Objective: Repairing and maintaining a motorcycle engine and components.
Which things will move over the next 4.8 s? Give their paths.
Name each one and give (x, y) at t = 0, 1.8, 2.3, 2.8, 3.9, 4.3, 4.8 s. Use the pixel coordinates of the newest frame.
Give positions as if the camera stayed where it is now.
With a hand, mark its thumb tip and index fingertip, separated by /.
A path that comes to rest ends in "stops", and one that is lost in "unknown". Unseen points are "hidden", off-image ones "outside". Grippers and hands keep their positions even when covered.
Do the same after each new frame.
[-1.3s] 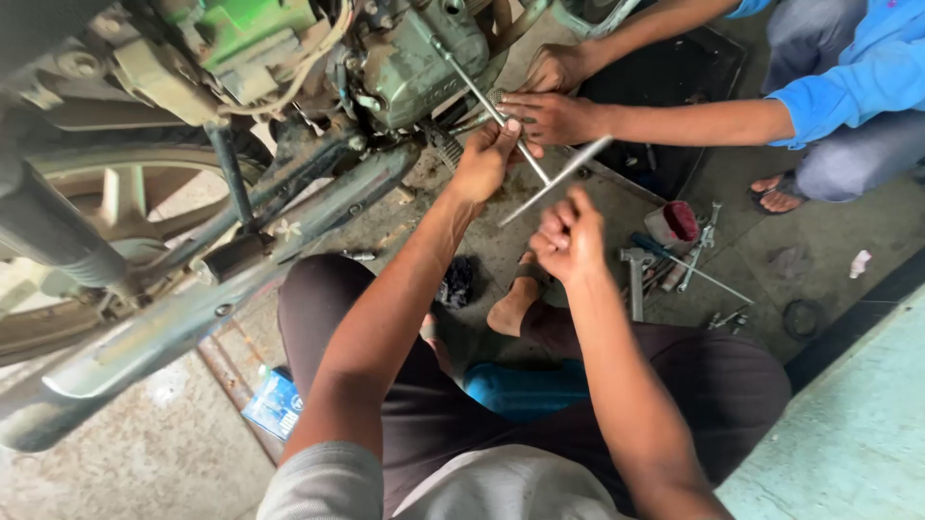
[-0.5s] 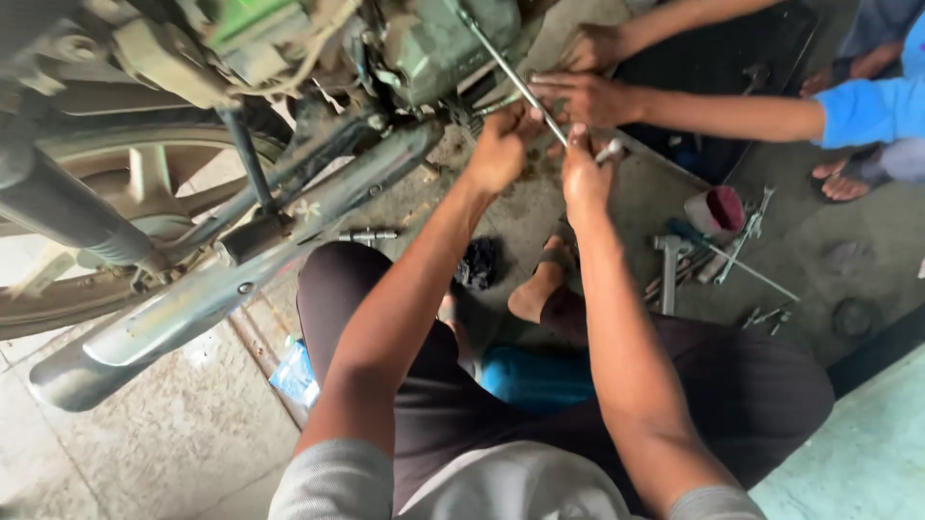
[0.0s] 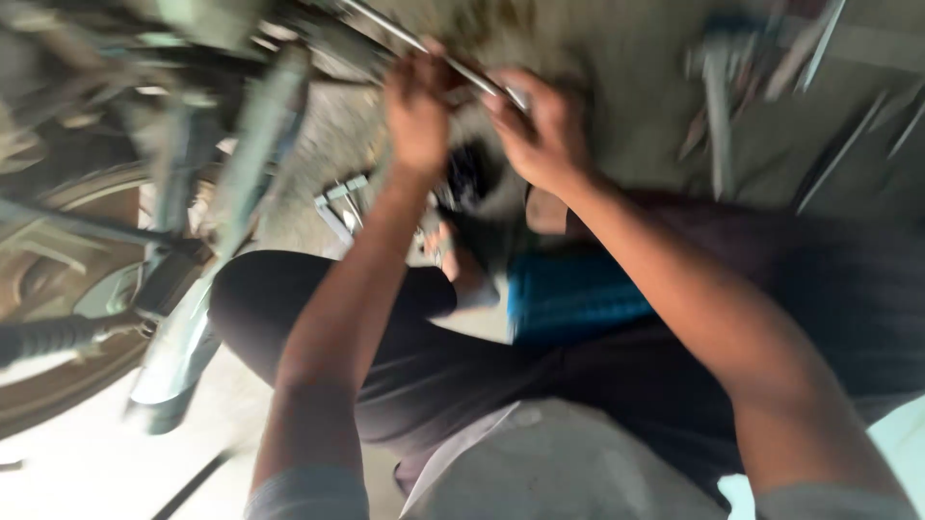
metal T-handle socket wrench: (434, 52) (491, 79) (496, 65) (517, 65) (496, 103) (487, 117) (490, 50)
left hand: (435, 52)/(432, 39) (462, 64)/(476, 31) (460, 61)/(477, 19) (475, 69)/(496, 40) unknown
right hand: (487, 101)/(487, 86) (540, 90)/(555, 76) (611, 74)/(593, 101) (548, 62)/(531, 89) (530, 107)/(560, 45) (516, 78)/(495, 29) (508, 43)/(500, 63)

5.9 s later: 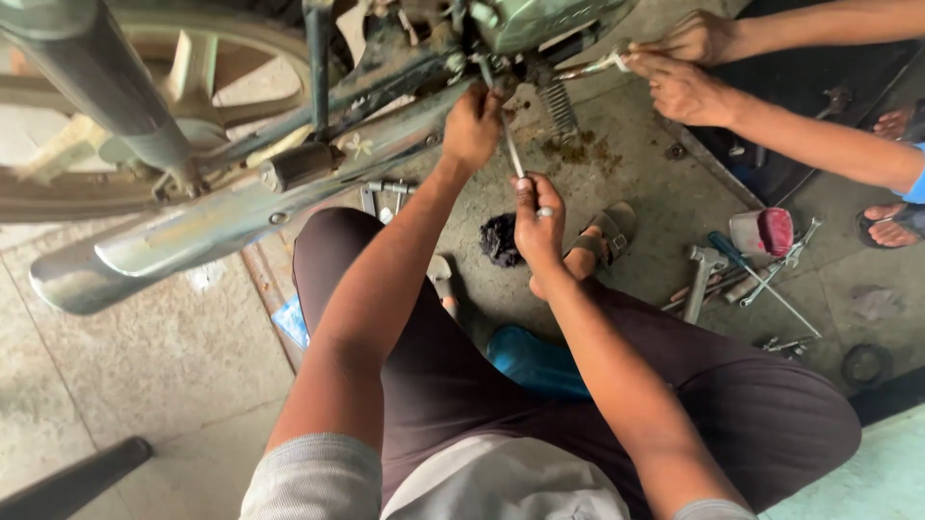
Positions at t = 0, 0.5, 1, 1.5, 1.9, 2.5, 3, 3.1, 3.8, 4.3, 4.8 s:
metal T-handle socket wrench: (510, 144) (518, 122) (519, 119) (517, 127) (513, 132) (525, 117) (518, 125) (517, 119) (531, 126) (603, 116) (609, 110)
left hand: (497, 89)/(500, 96) (525, 118)/(534, 137) (522, 104)/(529, 115) (516, 88)/(520, 95) (513, 90)/(519, 102) (527, 109)/(537, 125) (516, 94)/(522, 98) (518, 94)/(525, 104) (525, 116)/(537, 123) (552, 59)/(568, 70) (592, 68)/(586, 84)
right hand: (522, 179)/(515, 178) (565, 161)/(521, 167) (588, 205)/(571, 244) (552, 229)/(558, 216) (568, 201)/(554, 191) (572, 198)/(564, 228) (541, 212)/(583, 178) (529, 210)/(564, 170) (546, 174)/(548, 152) (640, 137)/(648, 123) (630, 150)/(635, 138)

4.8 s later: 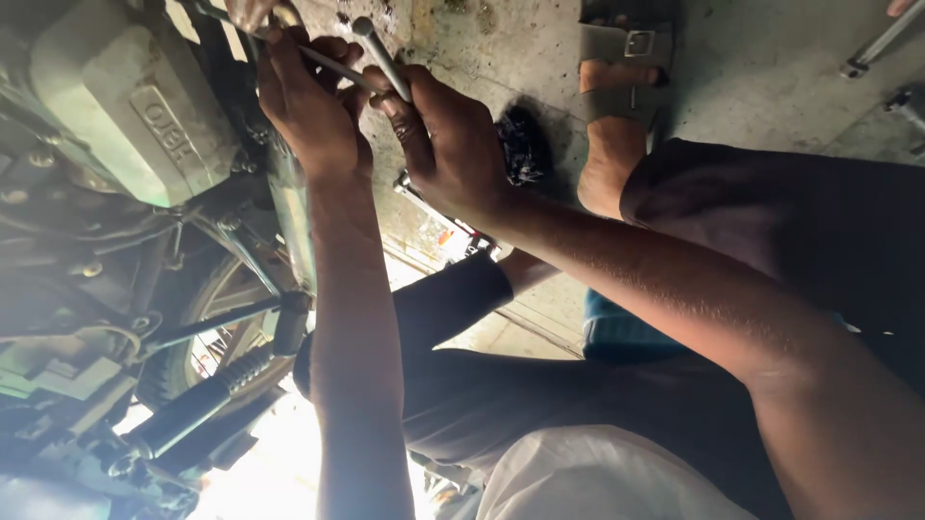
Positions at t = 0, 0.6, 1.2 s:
metal T-handle socket wrench: (330, 64) (348, 75) (377, 51)
left hand: (268, 35)/(304, 32) (303, 56)/(346, 63) (328, 42)/(374, 42)
right hand: (387, 99)/(373, 77) (387, 89)/(374, 95) (464, 73)/(466, 132)

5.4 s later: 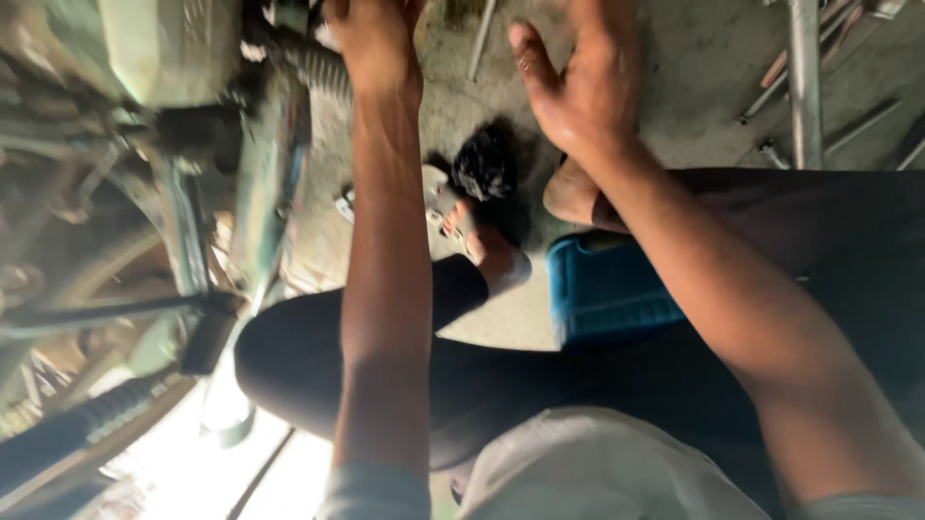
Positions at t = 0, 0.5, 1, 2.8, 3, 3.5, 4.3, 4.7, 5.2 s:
metal T-handle socket wrench: (481, 36) (469, 38) (472, 70) (405, 213) (361, 143) (367, 132) (412, 145) (413, 191) (398, 153)
right hand: (522, 4)/(520, 27) outside/(501, 15) (487, 13)/outside (405, 153)/(404, 139) (383, 162)/(389, 147) (401, 166)/(412, 164) (426, 157)/(424, 139) (405, 164)/(415, 154) (426, 149)/(400, 131)

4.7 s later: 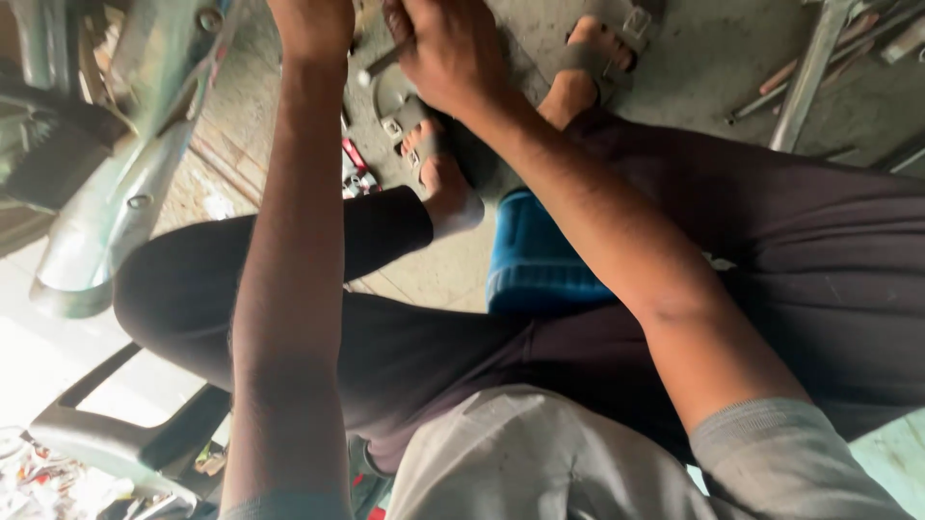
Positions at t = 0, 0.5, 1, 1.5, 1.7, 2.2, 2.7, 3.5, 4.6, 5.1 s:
metal T-handle socket wrench: (379, 65) outside (395, 77) outside (398, 43) outside outside outside outside outside
left hand: outside outside outside outside outside outside (232, 41)/outside outside (135, 6)/outside outside
right hand: (382, 12)/(396, 3) (412, 0)/outside outside (427, 41)/(433, 34) (425, 102)/(437, 100) (342, 58)/(348, 52) (361, 53)/(383, 49) (344, 90)/(361, 83) (365, 57)/(377, 45) (449, 2)/outside

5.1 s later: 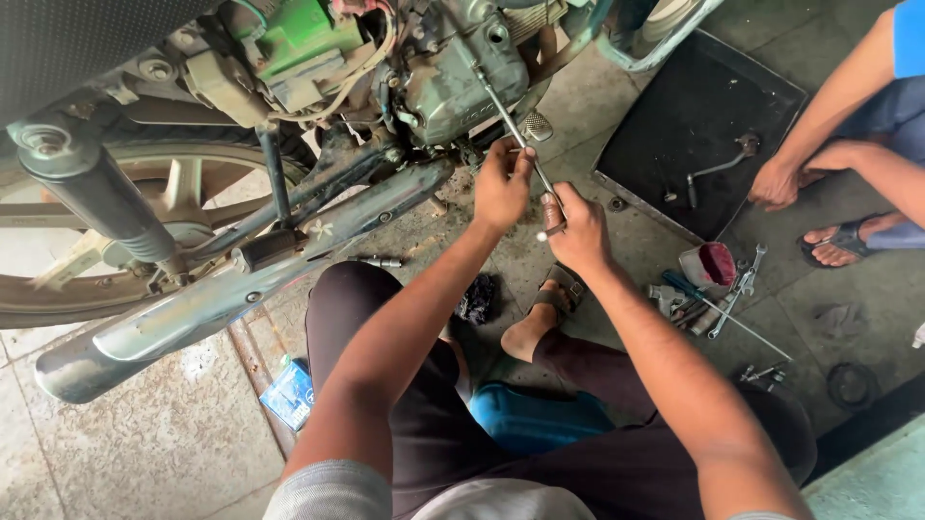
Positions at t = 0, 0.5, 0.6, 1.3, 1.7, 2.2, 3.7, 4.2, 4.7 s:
metal T-handle socket wrench: (517, 136) (519, 133) (509, 109) (560, 110) (552, 99) (557, 63) (562, 92) (571, 93) (575, 99)
left hand: (530, 150)/(520, 145) (519, 149)/(535, 125) (531, 142)/(544, 115) (511, 100)/(522, 102) (511, 122)/(523, 112) (644, 70)/(645, 53) (519, 118)/(550, 118) (527, 99)/(565, 99) (557, 90)/(556, 93)
right hand: (548, 198)/(553, 196) (540, 187)/(544, 170) (541, 189)/(546, 170) (576, 161)/(572, 156) (575, 136)/(576, 120) (571, 150)/(573, 141) (585, 132)/(585, 108) (585, 128)/(588, 112) (596, 150)/(600, 132)

